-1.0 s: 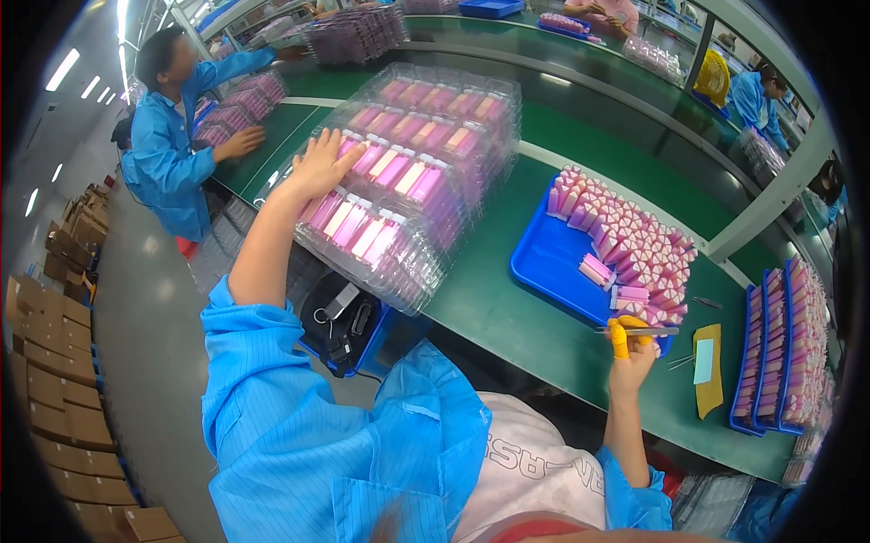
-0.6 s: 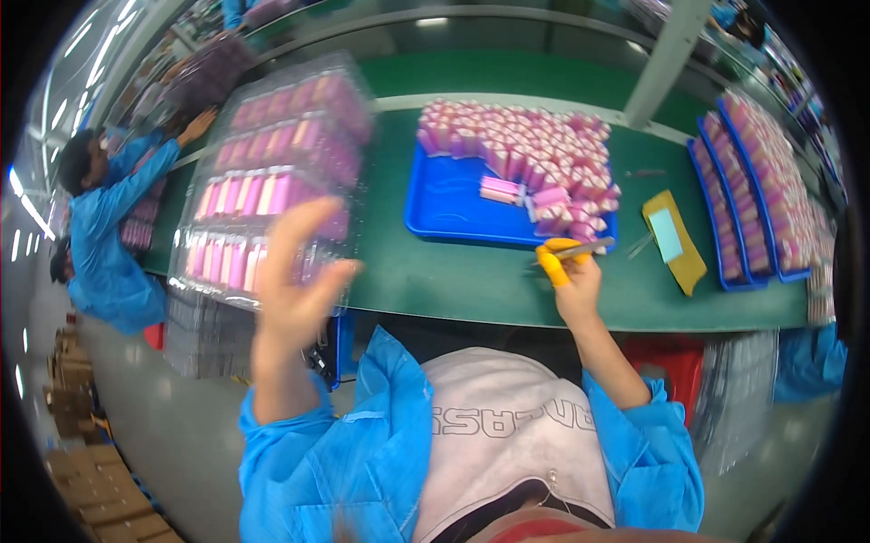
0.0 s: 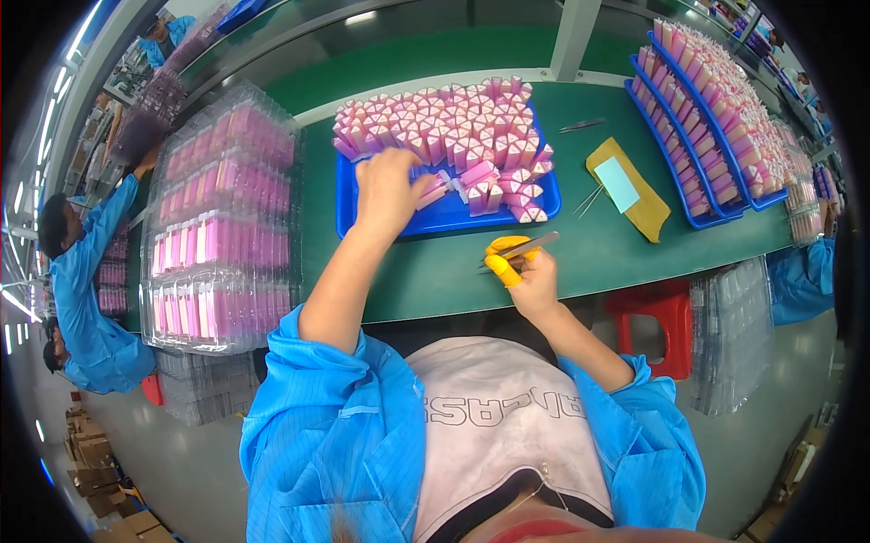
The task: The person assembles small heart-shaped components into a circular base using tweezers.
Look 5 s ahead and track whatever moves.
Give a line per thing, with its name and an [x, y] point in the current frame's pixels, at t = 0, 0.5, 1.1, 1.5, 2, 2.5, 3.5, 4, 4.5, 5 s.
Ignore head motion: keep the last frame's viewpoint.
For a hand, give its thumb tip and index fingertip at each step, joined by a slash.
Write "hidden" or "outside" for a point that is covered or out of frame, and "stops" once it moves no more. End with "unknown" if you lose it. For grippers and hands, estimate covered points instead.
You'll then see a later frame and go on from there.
metal tweezers: [522, 248] [525, 246] [525, 244] [528, 243] [527, 243] [533, 236] [507, 263] [509, 255] [506, 250] [499, 254]
pink component cluster with round white base: [432, 190] [432, 190] [434, 186] [384, 164] [387, 166] [420, 281] stops
single pink component: hidden [395, 163] [378, 176] hidden hidden hidden hidden hidden hidden hidden
left hand: [426, 185]/[415, 164] [394, 170]/[374, 164] [445, 197]/[429, 176] [396, 166]/[374, 159] [387, 183]/[368, 166] [452, 291]/[442, 271] [448, 277]/[426, 258] [448, 268]/[427, 258] [447, 273]/[426, 259] [450, 267]/[432, 252]
right hand: [490, 263]/[495, 248] [493, 259]/[498, 245] [493, 258]/[498, 244] [496, 256]/[500, 243] [494, 256]/[498, 243] [493, 254]/[496, 220] [432, 299]/[436, 261] [430, 289]/[438, 257] [435, 285]/[441, 246] [426, 281]/[423, 252]

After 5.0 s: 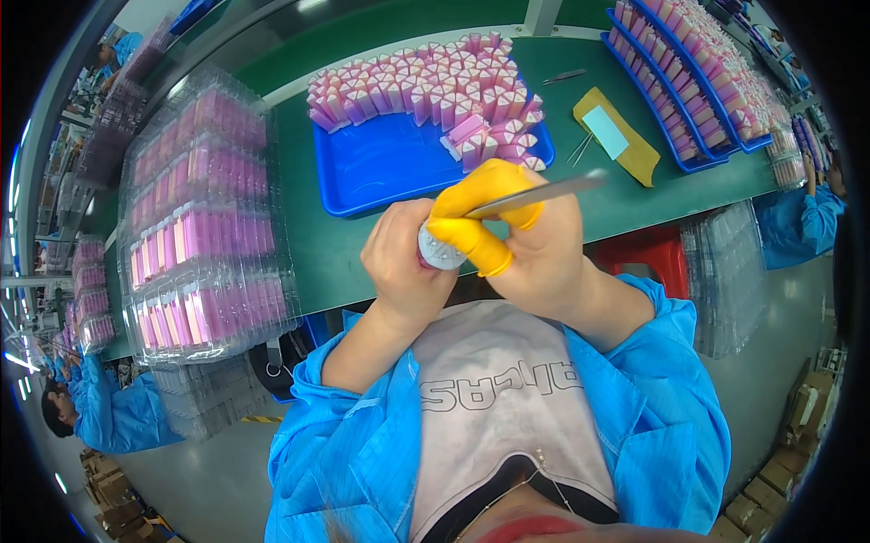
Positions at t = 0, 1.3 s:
left hand: [460, 224]/[441, 208] [479, 262]/[468, 223]
right hand: [445, 236]/[440, 204] [465, 247]/[455, 216]

